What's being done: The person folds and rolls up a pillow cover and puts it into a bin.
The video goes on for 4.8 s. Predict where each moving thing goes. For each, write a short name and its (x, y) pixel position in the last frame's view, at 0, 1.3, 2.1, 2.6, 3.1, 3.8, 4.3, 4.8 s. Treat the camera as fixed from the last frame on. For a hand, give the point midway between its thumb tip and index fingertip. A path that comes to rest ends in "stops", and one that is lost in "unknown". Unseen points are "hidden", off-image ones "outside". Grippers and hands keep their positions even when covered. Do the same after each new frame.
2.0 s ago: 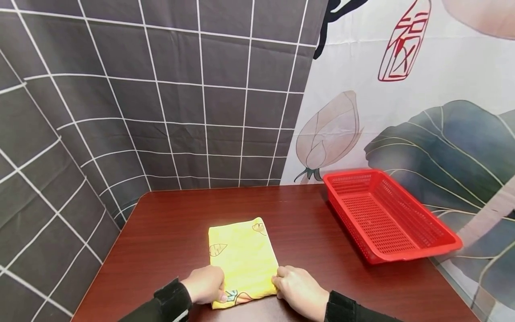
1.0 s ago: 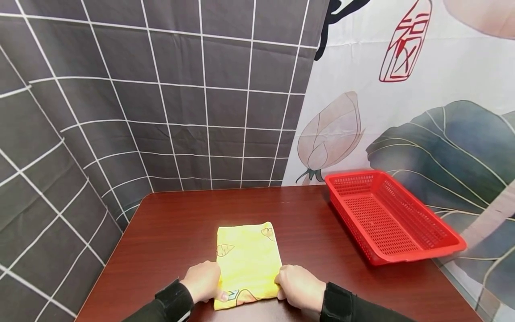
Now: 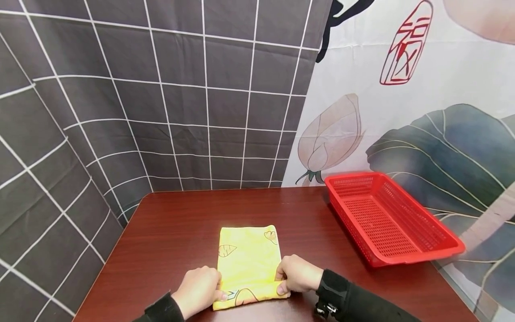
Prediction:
left hand: (223, 296) (227, 309) (227, 305) stops

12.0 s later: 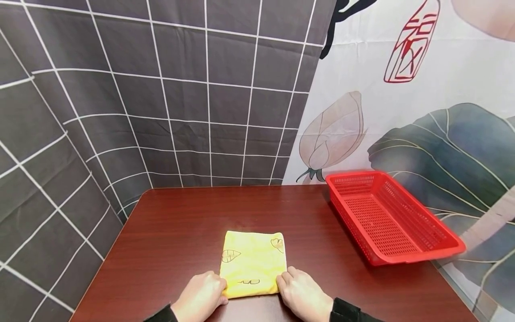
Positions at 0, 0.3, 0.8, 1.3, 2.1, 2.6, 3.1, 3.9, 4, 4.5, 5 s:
right hand: (285, 286) (285, 290) (285, 292) (284, 289) (283, 287) (283, 287) (282, 286) (282, 284) (281, 284) (281, 281) (280, 277)

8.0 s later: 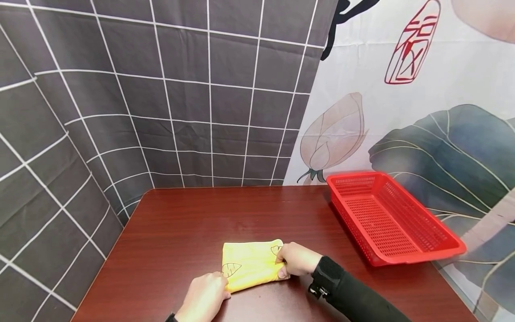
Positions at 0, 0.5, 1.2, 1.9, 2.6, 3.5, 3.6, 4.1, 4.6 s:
left hand: (227, 297) (230, 290) (228, 285) (229, 274) (231, 292) (232, 276) (231, 276) (230, 271) (230, 269)
right hand: (284, 278) (284, 275) (284, 276) (283, 277) (280, 274) (277, 268) (278, 268) (279, 268) (283, 277)

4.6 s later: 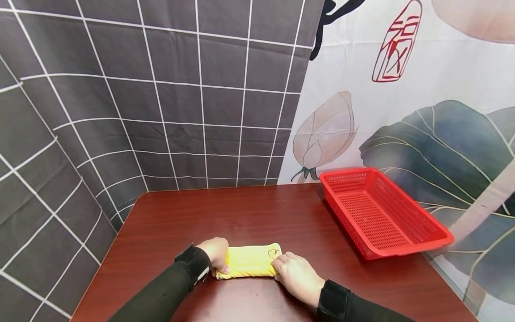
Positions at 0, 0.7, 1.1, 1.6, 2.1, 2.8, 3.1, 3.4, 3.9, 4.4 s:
left hand: (227, 270) (226, 272) (220, 271) (220, 259) (233, 275) (229, 270) (230, 267) (230, 263) stops

